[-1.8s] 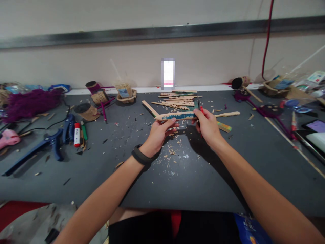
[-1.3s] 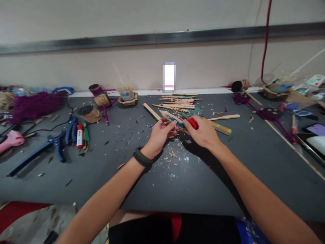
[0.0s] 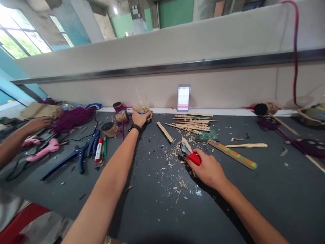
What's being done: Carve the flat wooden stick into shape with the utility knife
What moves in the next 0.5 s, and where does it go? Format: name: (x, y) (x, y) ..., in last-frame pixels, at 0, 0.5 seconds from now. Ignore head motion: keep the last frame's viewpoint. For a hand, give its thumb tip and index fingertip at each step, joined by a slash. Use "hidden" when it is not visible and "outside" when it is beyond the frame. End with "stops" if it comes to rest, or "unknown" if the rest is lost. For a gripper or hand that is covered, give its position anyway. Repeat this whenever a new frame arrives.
left hand: (151, 113)/(140, 108) (146, 107)/(137, 104)

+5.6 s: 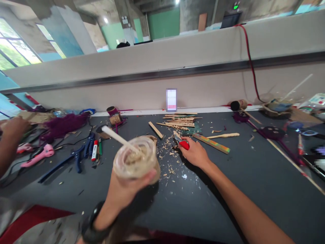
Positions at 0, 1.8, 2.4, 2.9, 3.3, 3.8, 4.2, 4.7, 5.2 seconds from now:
flat wooden stick with blue and green paint: (179, 138) (179, 138) (172, 148) (168, 141) (170, 143) (171, 141) stops
right hand: (180, 145)/(181, 140) (179, 145)/(180, 140) (177, 144)/(178, 147) (181, 142)/(181, 138) (181, 143)/(182, 140) (181, 143)/(182, 139) (180, 146)/(179, 144) (179, 149)/(178, 149) (178, 146)/(178, 142)

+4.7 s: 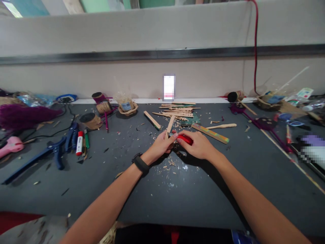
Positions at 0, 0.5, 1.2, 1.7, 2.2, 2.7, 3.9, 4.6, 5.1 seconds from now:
left hand: (181, 133)/(176, 135) (178, 130)/(174, 138) (182, 135)/(174, 146) (181, 134)/(173, 140) (172, 131)/(173, 138) (179, 136)/(173, 135) (183, 135)/(175, 138) (177, 132)/(174, 140) (169, 130)/(173, 143)
right hand: (178, 140)/(177, 140) (178, 137)/(176, 133) (179, 141)/(175, 138) (180, 135)/(179, 132) (181, 133)/(181, 130) (179, 138)/(177, 137) (179, 140)/(176, 138) (181, 133)/(182, 132) (178, 137)/(182, 143)

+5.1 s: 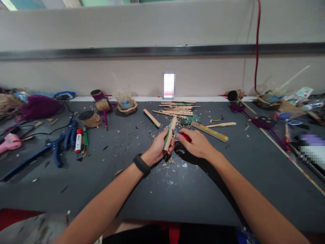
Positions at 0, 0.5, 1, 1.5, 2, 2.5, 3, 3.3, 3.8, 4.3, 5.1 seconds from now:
red utility knife: (185, 137) (182, 139) (181, 139) (180, 137) (194, 128) (186, 136) (186, 136) (184, 141) (183, 140) (191, 130) (183, 140)
left hand: (168, 129)/(172, 142) (170, 128)/(172, 140) (167, 129)/(170, 143) (166, 129)/(169, 139) (166, 128)/(171, 137) (169, 129)/(174, 133) (170, 125)/(172, 132) (167, 125)/(170, 133) (168, 130)/(173, 134) (172, 132)/(175, 140) (168, 128)/(170, 136)
right hand: (177, 136)/(181, 141) (176, 139)/(177, 140) (175, 138)/(179, 143) (172, 136)/(178, 142) (187, 126)/(191, 133) (179, 135)/(185, 140) (178, 136)/(182, 140) (175, 141)/(179, 146) (175, 140)/(179, 144) (185, 130)/(187, 135) (175, 139)/(180, 144)

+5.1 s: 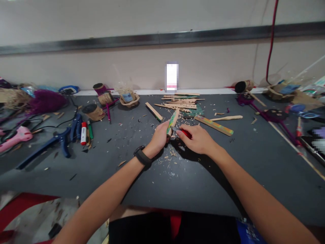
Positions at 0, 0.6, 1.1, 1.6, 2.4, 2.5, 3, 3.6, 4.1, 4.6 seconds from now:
flat wooden stick with blue and green paint: (172, 123) (180, 125) (172, 122) (173, 124) (180, 127) (177, 126) (175, 125) (172, 124) (175, 126) (175, 123)
red utility knife: (185, 133) (200, 119) (189, 130) (185, 132) (201, 120) (200, 119) (187, 132) (198, 121) (189, 128) (187, 131)
left hand: (170, 121)/(171, 129) (176, 124)/(179, 132) (169, 121)/(174, 126) (172, 122)/(174, 129) (175, 125)/(177, 133) (174, 125)/(175, 132) (171, 123)/(173, 131) (172, 126)/(179, 127) (176, 124)/(175, 134) (181, 139)/(176, 135)
right hand: (177, 132)/(182, 138) (195, 117)/(197, 123) (180, 129)/(184, 134) (177, 132)/(181, 135) (194, 117)/(197, 124) (193, 117)/(196, 124) (178, 131)/(183, 136) (190, 119)/(194, 125) (181, 127)/(186, 133) (179, 131)/(183, 136)

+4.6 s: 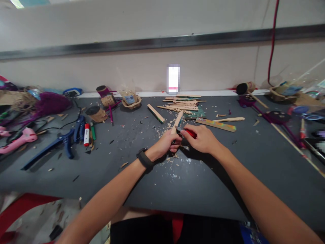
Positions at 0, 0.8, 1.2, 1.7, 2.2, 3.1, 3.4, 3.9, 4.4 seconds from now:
flat wooden stick with blue and green paint: (177, 125) (177, 128) (184, 127) (180, 124) (177, 124) (183, 127) (182, 127) (177, 128) (175, 126)
red utility knife: (189, 133) (190, 131) (202, 120) (199, 123) (189, 133) (207, 120) (202, 122) (188, 132) (189, 132)
left hand: (183, 141)/(178, 136) (181, 143)/(179, 137) (186, 150)/(186, 139) (181, 142)/(187, 135) (181, 141)/(178, 137) (186, 145)/(190, 138) (185, 144)/(189, 136) (175, 126)/(174, 139) (174, 122)/(172, 141)
right hand: (181, 132)/(185, 138) (181, 131)/(184, 136) (197, 118)/(199, 125) (191, 120)/(197, 128) (181, 132)/(187, 137) (199, 117)/(203, 125) (194, 120)/(199, 127) (181, 132)/(186, 137) (182, 132)/(186, 136)

